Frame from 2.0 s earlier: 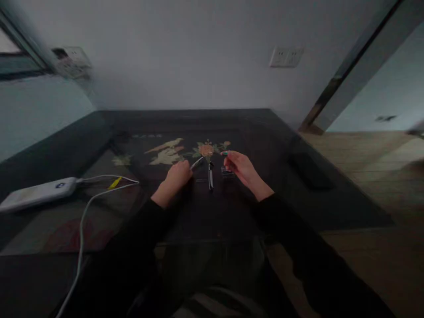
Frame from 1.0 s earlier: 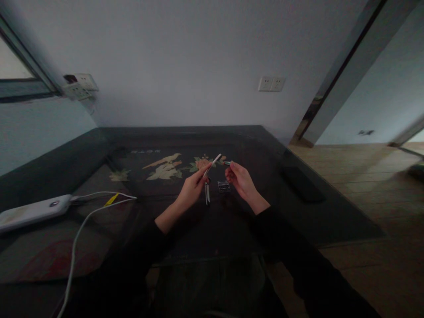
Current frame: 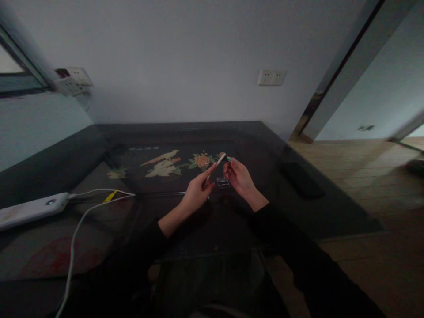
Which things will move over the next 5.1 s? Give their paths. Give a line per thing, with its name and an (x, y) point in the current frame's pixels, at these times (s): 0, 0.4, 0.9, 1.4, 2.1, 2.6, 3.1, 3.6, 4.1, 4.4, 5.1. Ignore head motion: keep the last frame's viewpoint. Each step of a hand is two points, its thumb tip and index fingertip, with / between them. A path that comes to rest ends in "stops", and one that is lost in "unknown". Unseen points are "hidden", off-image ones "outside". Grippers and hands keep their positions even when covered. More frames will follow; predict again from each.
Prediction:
slim metal nail file with white tip: (215, 166) (215, 168) (216, 168) (222, 171) (217, 168) (223, 170) (217, 167) (217, 167) (220, 170) (223, 172) (216, 167)
left hand: (213, 184)/(215, 164) (213, 184)/(215, 163) (215, 188)/(216, 163) (221, 192)/(223, 168) (215, 183)/(217, 163) (218, 187)/(223, 167) (213, 182)/(217, 163) (213, 181)/(218, 163) (216, 184)/(220, 166) (218, 187)/(223, 168) (212, 183)/(217, 164)
right hand: (230, 159)/(227, 167) (232, 158)/(228, 168) (232, 158)/(229, 169) (229, 160)/(223, 159) (233, 160)/(226, 162) (233, 161)/(224, 158) (233, 160)/(228, 164) (232, 161)/(229, 167) (231, 161)/(224, 162) (230, 160)/(223, 159) (230, 161)/(226, 164)

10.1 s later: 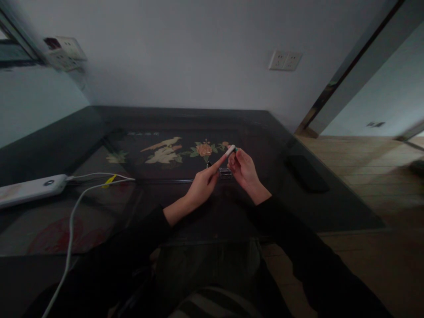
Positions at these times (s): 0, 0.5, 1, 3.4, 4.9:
right hand: (237, 150)/(230, 152) (239, 150)/(231, 152) (241, 147)/(233, 154) (237, 149)/(229, 150) (237, 149)/(235, 162)

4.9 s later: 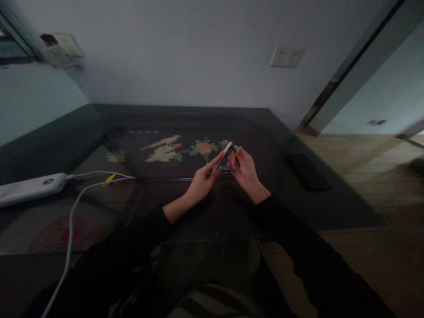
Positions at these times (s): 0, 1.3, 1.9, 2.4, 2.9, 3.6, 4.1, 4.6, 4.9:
right hand: (237, 147)/(235, 160) (237, 147)/(234, 158) (237, 147)/(232, 153) (238, 146)/(233, 158) (236, 148)/(235, 160) (237, 147)/(235, 161) (236, 148)/(233, 157) (237, 147)/(229, 150) (236, 147)/(235, 159)

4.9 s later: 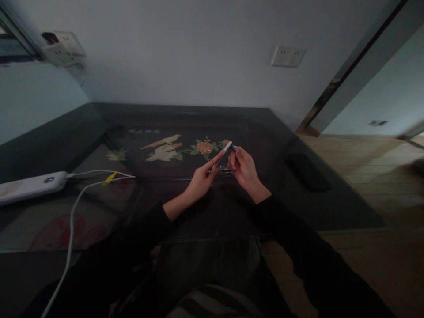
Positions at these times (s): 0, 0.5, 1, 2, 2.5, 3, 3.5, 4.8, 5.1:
right hand: (237, 147)/(235, 159) (237, 147)/(232, 153) (238, 147)/(233, 155) (238, 147)/(230, 148) (239, 147)/(236, 160) (236, 148)/(234, 156) (237, 147)/(230, 149) (238, 147)/(230, 150) (237, 147)/(234, 158)

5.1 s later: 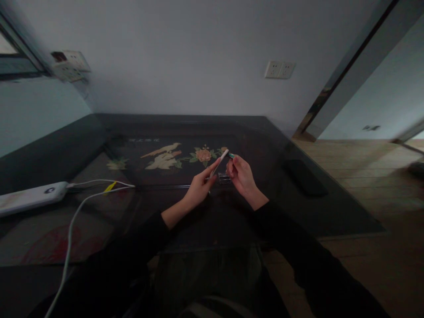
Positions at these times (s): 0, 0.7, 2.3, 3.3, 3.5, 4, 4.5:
right hand: (233, 155)/(232, 165) (234, 156)/(227, 156) (234, 156)/(230, 163) (233, 156)/(229, 160) (233, 156)/(232, 164) (233, 156)/(232, 164) (234, 155)/(227, 156)

